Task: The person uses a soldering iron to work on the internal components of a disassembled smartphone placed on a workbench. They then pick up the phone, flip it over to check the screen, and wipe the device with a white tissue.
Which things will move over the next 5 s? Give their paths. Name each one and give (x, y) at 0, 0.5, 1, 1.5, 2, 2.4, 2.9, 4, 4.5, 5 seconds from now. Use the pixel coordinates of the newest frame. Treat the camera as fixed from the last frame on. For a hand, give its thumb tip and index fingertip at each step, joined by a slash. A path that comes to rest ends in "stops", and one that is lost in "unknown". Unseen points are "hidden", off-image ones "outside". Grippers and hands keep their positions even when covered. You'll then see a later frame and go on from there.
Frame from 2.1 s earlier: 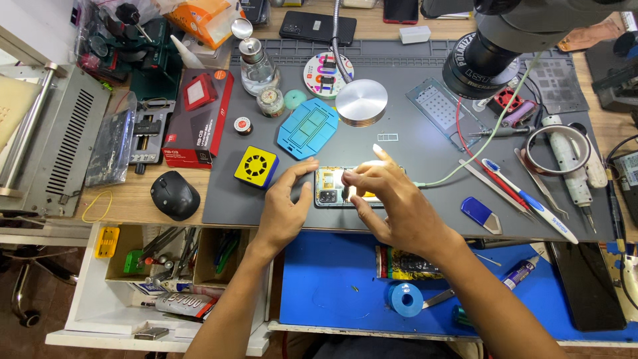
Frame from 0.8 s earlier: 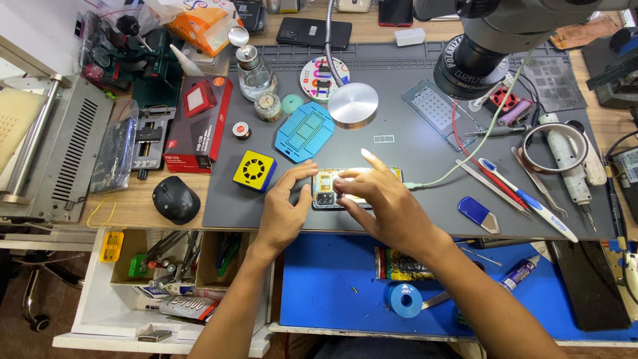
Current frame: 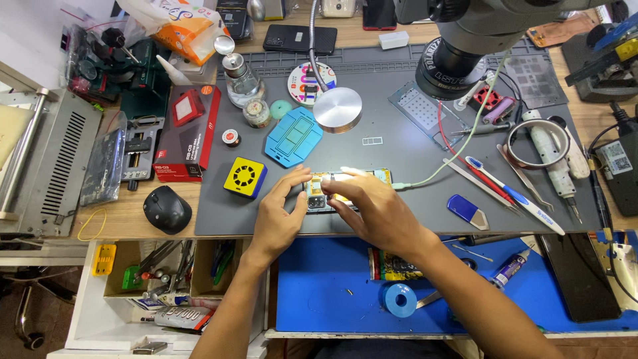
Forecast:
precision screwdriver with red cap: (328, 192) (397, 137) (388, 138) (372, 164) (353, 178) (350, 185) (346, 186) (333, 180) stops
left hand: (303, 193)/(313, 176) (303, 193)/(312, 177) (303, 190)/(312, 177) (315, 194)/(315, 182) (313, 192)/(313, 188) (304, 187)/(310, 187) (301, 192)/(304, 186) (288, 186)/(285, 169) (301, 190)/(308, 182) (299, 191)/(308, 182)
right hand: (334, 200)/(325, 180) (395, 142)/(419, 125) (390, 143)/(409, 129) (368, 173)/(401, 146) (354, 190)/(384, 159) (353, 194)/(390, 172) (343, 199)/(387, 174) (340, 192)/(335, 160) stops

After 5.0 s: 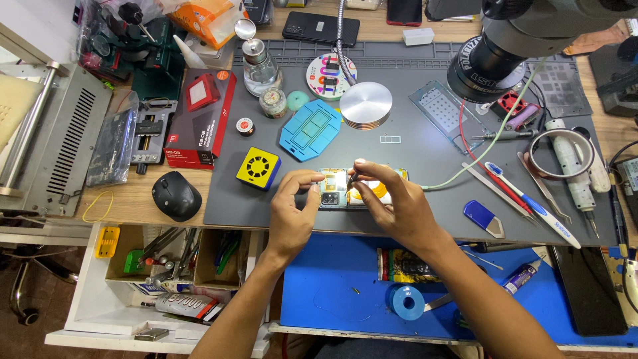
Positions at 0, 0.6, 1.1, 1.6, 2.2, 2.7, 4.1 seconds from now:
left hand: (314, 186)/(324, 178) (316, 187)/(325, 180) (316, 186)/(327, 179) (316, 187)/(327, 180) (316, 188)/(327, 181) (317, 188)/(328, 181) (316, 197)/(335, 197)
right hand: (358, 192)/(358, 160) (356, 187)/(351, 169) (353, 192)/(348, 173) (353, 189)/(350, 167) (352, 189)/(351, 165) (350, 190)/(346, 167) (353, 193)/(346, 168)

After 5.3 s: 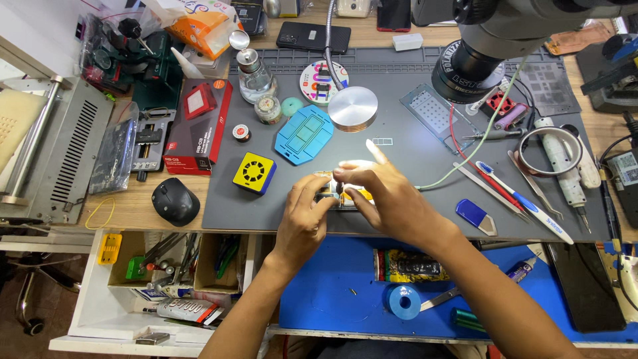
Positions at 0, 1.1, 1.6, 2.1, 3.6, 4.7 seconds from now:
precision screwdriver with red cap: (339, 186) (340, 184) (342, 180) (404, 145) (372, 173) (407, 157)
left hand: (323, 199)/(335, 203) (323, 199)/(336, 203) (325, 199)/(337, 203) (322, 201)/(340, 196) (329, 191)/(327, 184) (330, 214)/(310, 164)
right hand: (348, 193)/(338, 175) (346, 190)/(339, 176) (344, 189)/(342, 171) (397, 154)/(429, 133) (367, 188)/(401, 154) (403, 173)/(445, 132)

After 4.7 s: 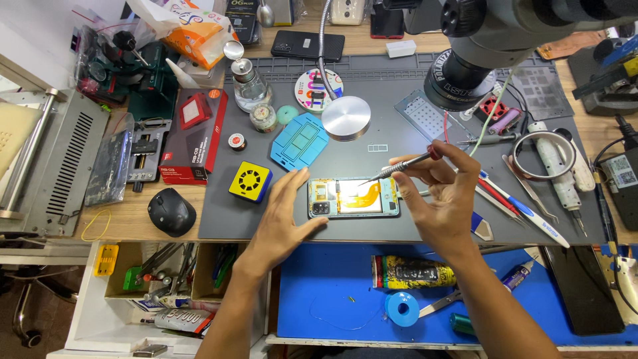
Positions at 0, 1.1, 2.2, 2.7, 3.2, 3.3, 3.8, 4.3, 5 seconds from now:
precision screwdriver with red cap: (400, 166) (382, 166) (379, 174) (378, 175) (380, 174) (380, 173) (379, 173) (377, 172) (372, 174)
opened smartphone with exposed internals: (354, 197) (388, 206) stops
left hand: (325, 222)/(305, 172) (353, 229)/(343, 183) (337, 203)/(341, 187) (364, 142)/(368, 138) (372, 142)/(371, 143) (371, 146)/(369, 146) (359, 143)/(358, 143) (366, 146)/(366, 146) (336, 180)/(337, 178)
right hand: (396, 181)/(437, 141) (381, 178)/(389, 146) (383, 180)/(378, 159) (380, 187)/(378, 160) (386, 186)/(380, 163) (387, 183)/(383, 162) (383, 183)/(382, 165) (380, 182)/(380, 165) (372, 179)/(374, 167)

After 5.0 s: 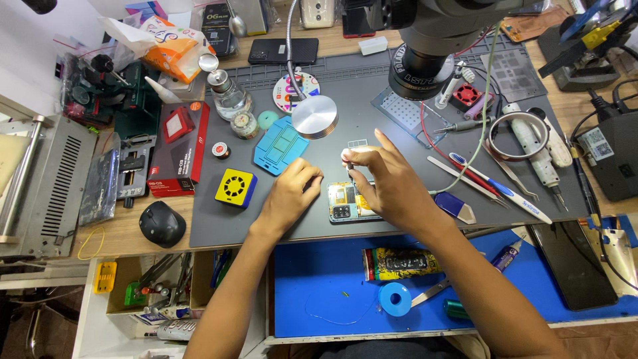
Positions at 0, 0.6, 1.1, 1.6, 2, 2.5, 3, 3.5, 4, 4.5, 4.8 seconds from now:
precision screwdriver with red cap: (349, 168) (353, 164) (354, 164) (345, 168) (346, 171) (336, 171) (332, 169) (327, 172) stops
left hand: (320, 178)/(321, 176) (305, 176)/(305, 177) (315, 188)/(309, 176) (322, 195)/(316, 182) (323, 196)/(316, 184) (295, 184)/(296, 170) (290, 184)/(293, 172) (296, 187)/(300, 176) (312, 180)/(312, 177) (310, 186)/(308, 190) (302, 190)/(303, 197)
right hand: (350, 172)/(349, 161) (351, 171)/(354, 156) (352, 172)/(355, 153) (348, 178)/(371, 138) (348, 181)/(375, 143) (342, 180)/(347, 151) (338, 178)/(338, 150) (330, 177)/(326, 159) (329, 183)/(321, 165) stops

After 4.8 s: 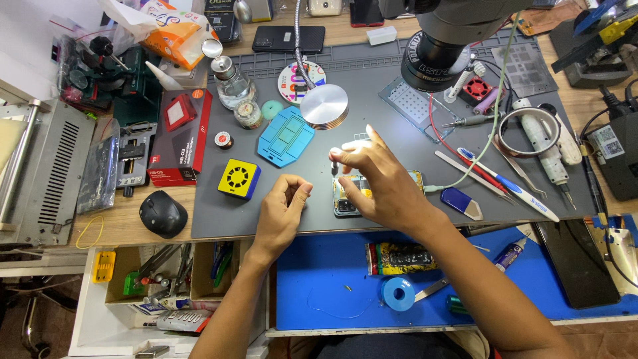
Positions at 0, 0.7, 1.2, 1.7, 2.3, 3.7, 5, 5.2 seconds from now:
precision screwdriver with red cap: (335, 168) (335, 168) (336, 165) (356, 183) (351, 194) (340, 193) (340, 202) (338, 204)
left hand: (308, 183)/(308, 190) (307, 192)/(308, 198) (299, 190)/(307, 200) (299, 192)/(308, 203) (309, 195)/(317, 211) (322, 217)/(336, 210) (310, 203)/(317, 190) (310, 203)/(317, 190)
right hand: (339, 179)/(332, 157) (340, 175)/(337, 157) (333, 173)/(337, 156) (352, 194)/(388, 161) (349, 206)/(390, 176) (346, 204)/(341, 177) (344, 210)/(337, 186) (343, 212)/(335, 189)

